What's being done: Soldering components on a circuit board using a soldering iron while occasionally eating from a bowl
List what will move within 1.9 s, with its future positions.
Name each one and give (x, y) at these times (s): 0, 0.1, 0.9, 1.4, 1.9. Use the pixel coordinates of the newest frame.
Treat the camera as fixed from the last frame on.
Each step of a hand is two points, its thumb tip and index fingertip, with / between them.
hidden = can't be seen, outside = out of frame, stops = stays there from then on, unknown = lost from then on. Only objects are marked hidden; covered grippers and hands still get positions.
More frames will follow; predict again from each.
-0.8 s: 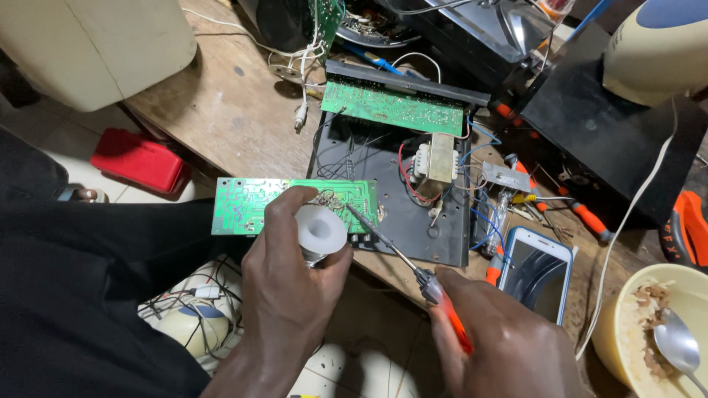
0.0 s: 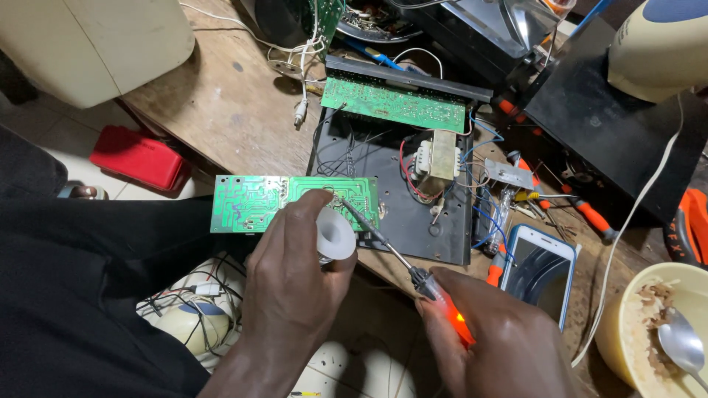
right hand: (429, 306)/(427, 279) (429, 308)/(427, 276) (433, 306)/(430, 278) (431, 310)/(435, 278) (439, 309)/(440, 274)

